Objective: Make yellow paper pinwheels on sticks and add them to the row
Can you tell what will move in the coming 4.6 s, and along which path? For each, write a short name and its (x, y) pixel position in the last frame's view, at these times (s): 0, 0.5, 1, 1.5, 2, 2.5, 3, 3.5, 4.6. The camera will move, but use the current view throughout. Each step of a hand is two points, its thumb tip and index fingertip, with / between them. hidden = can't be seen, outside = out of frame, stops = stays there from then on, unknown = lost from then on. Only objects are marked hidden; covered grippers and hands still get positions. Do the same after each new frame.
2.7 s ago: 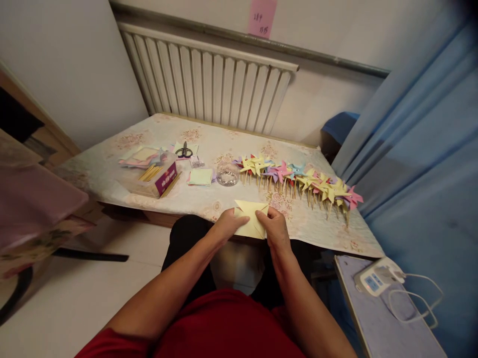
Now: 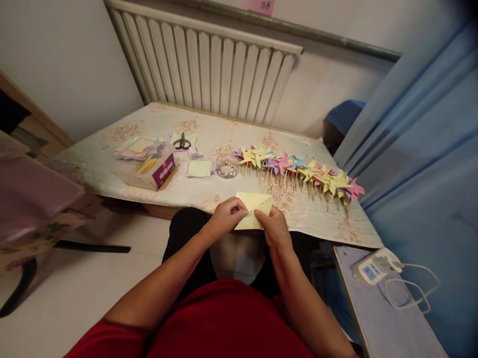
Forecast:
yellow pinwheel paper: (252, 210) (253, 210) (252, 211) (253, 210) (254, 209) (250, 211) (247, 212) (242, 210) (247, 181)
left hand: (248, 212)/(244, 215) (248, 210)/(246, 213) (246, 210)/(246, 213) (244, 210)/(245, 214) (247, 213)/(240, 202) (253, 215)/(250, 205) (249, 213)/(249, 206) (243, 211)/(245, 204) (247, 181)/(249, 178)
right hand: (254, 210)/(254, 205) (254, 211)/(253, 206) (253, 212)/(253, 207) (251, 212)/(252, 209) (253, 210)/(254, 206) (250, 212)/(250, 208) (252, 214)/(251, 210) (250, 209)/(249, 209) (258, 200)/(255, 201)

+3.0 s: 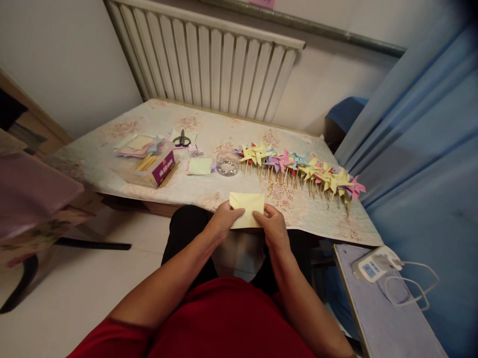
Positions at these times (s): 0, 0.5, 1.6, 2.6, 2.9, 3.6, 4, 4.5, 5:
yellow pinwheel paper: (247, 210) (243, 207) (247, 179) (248, 179) (248, 178) (251, 181) (252, 182) stops
left hand: (249, 211)/(249, 203) (243, 209)/(245, 202) (247, 179)/(250, 176) (248, 179)/(251, 177) (248, 178)/(249, 177) (251, 181)/(251, 179) (252, 182)/(255, 180) stops
right hand: (252, 211)/(251, 208) (250, 207)/(250, 207) (258, 198)/(255, 199) (258, 190)/(256, 191) (257, 191)/(255, 190) (259, 190)/(256, 191) (260, 191)/(255, 186) (256, 188)/(255, 189) (256, 188)/(257, 190)

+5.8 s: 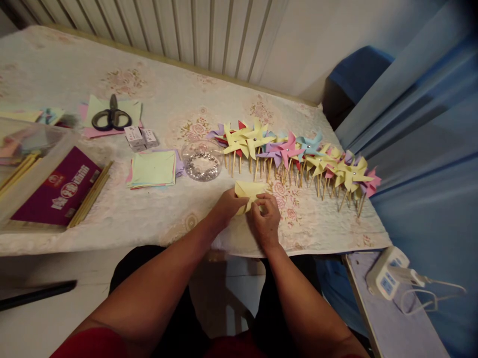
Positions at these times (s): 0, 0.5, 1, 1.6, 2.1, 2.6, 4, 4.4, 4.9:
yellow pinwheel paper: (251, 195) (251, 196) (251, 194) (251, 195) (256, 208) (255, 211) (248, 195) stops
left hand: (251, 201)/(254, 193) (252, 202)/(255, 195) (253, 201)/(254, 195) (250, 200)/(253, 194) (253, 212)/(260, 207) (252, 214)/(256, 209) (247, 196)/(249, 190) (246, 194)/(249, 188) (250, 196)/(250, 192)
right hand: (256, 203)/(255, 208) (257, 204)/(255, 209) (256, 204)/(255, 209) (257, 203)/(256, 205) (258, 209)/(257, 204) (256, 212)/(258, 213) (268, 201)/(266, 204) (269, 216)/(268, 212) (257, 209)/(257, 202)

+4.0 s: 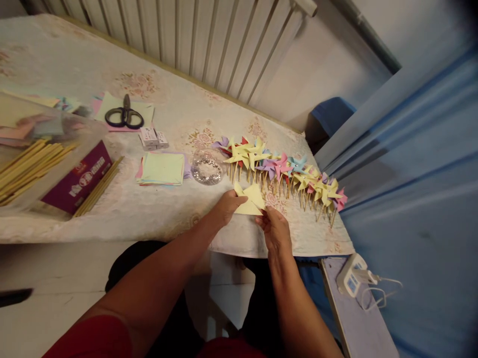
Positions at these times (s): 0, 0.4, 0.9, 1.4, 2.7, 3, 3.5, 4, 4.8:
right hand: (267, 206)/(265, 209) (268, 218)/(266, 215) (259, 211)/(258, 206) (256, 206)/(254, 208) (256, 208)/(255, 213) (255, 208)/(254, 213) (254, 206)/(253, 212) (253, 206)/(253, 212) (262, 200)/(258, 203)

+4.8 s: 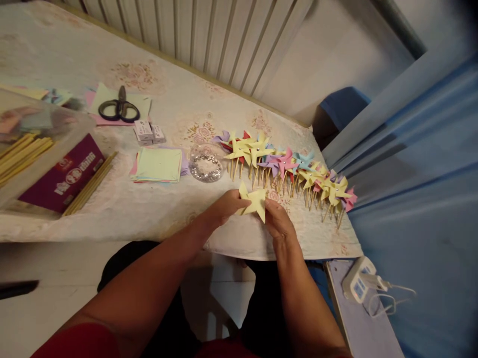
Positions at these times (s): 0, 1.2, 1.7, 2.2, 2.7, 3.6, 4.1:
right hand: (264, 200)/(259, 202) (253, 205)/(250, 199) (254, 202)/(254, 195) (253, 198)/(254, 193) (251, 199)/(254, 194) (267, 204)/(266, 200) (262, 203)/(259, 198)

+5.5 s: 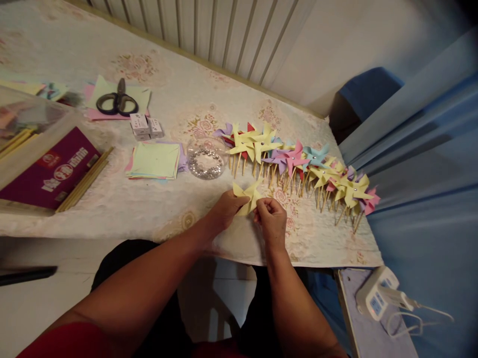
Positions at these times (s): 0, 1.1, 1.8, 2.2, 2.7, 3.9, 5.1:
right hand: (258, 201)/(257, 206) (256, 202)/(256, 208) (256, 202)/(256, 208) (255, 202)/(256, 208) (259, 202)/(257, 205) (255, 205)/(255, 207) (275, 188)/(276, 192)

